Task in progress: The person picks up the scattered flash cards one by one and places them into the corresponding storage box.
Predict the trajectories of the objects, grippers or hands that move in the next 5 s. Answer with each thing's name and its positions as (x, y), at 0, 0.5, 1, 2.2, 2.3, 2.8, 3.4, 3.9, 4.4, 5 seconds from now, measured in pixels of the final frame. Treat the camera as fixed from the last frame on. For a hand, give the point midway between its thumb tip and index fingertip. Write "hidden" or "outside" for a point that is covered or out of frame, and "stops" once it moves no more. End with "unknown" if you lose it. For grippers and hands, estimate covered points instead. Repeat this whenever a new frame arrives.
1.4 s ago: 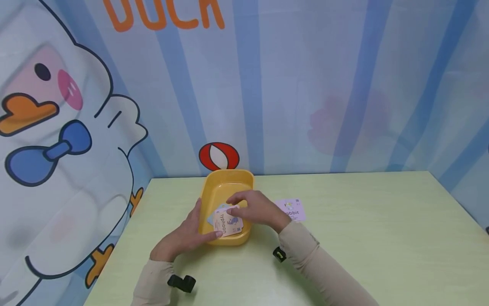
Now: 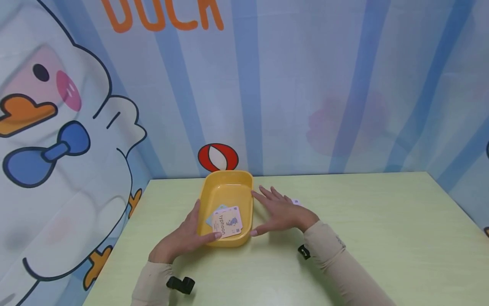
right hand: (250, 206) (267, 205) (279, 202) (284, 202) stops

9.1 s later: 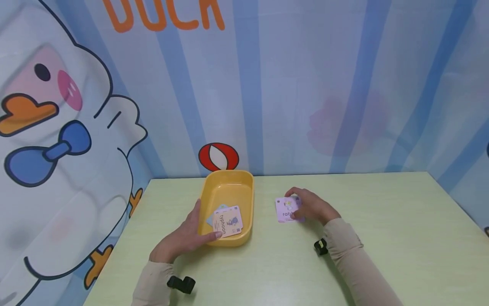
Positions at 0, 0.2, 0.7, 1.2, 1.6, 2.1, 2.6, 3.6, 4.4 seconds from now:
purple rabbit flash card: (288, 209) (288, 209) (288, 209) (288, 209) (287, 209) (288, 210) (290, 209) (289, 205) (288, 198)
right hand: (285, 203) (285, 203) (284, 203) (285, 202) (285, 203) (285, 202) (287, 201) (286, 196) (287, 191)

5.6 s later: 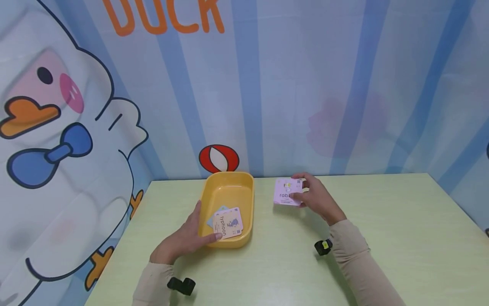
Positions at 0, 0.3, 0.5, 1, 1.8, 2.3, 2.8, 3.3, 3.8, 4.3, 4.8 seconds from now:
purple rabbit flash card: (288, 191) (287, 190) (287, 189) (286, 188) (279, 190) (275, 190) (271, 191) (268, 192) (264, 191) (258, 193) (257, 193)
right hand: (287, 184) (286, 183) (286, 182) (286, 180) (279, 182) (274, 183) (271, 184) (269, 184) (265, 184) (259, 185) (258, 186)

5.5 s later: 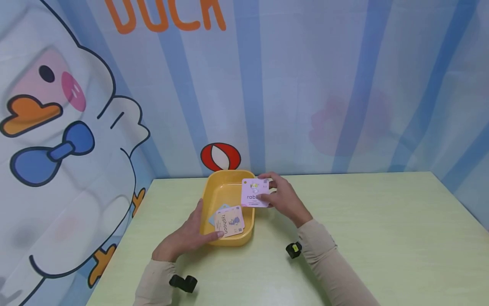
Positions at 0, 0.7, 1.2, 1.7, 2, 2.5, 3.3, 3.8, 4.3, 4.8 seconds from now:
purple rabbit flash card: (255, 193) (250, 195) (246, 197) (243, 197) (242, 198) (238, 200) (236, 200) (233, 202) stops
right hand: (256, 184) (252, 186) (248, 188) (245, 188) (243, 189) (240, 191) (237, 192) stops

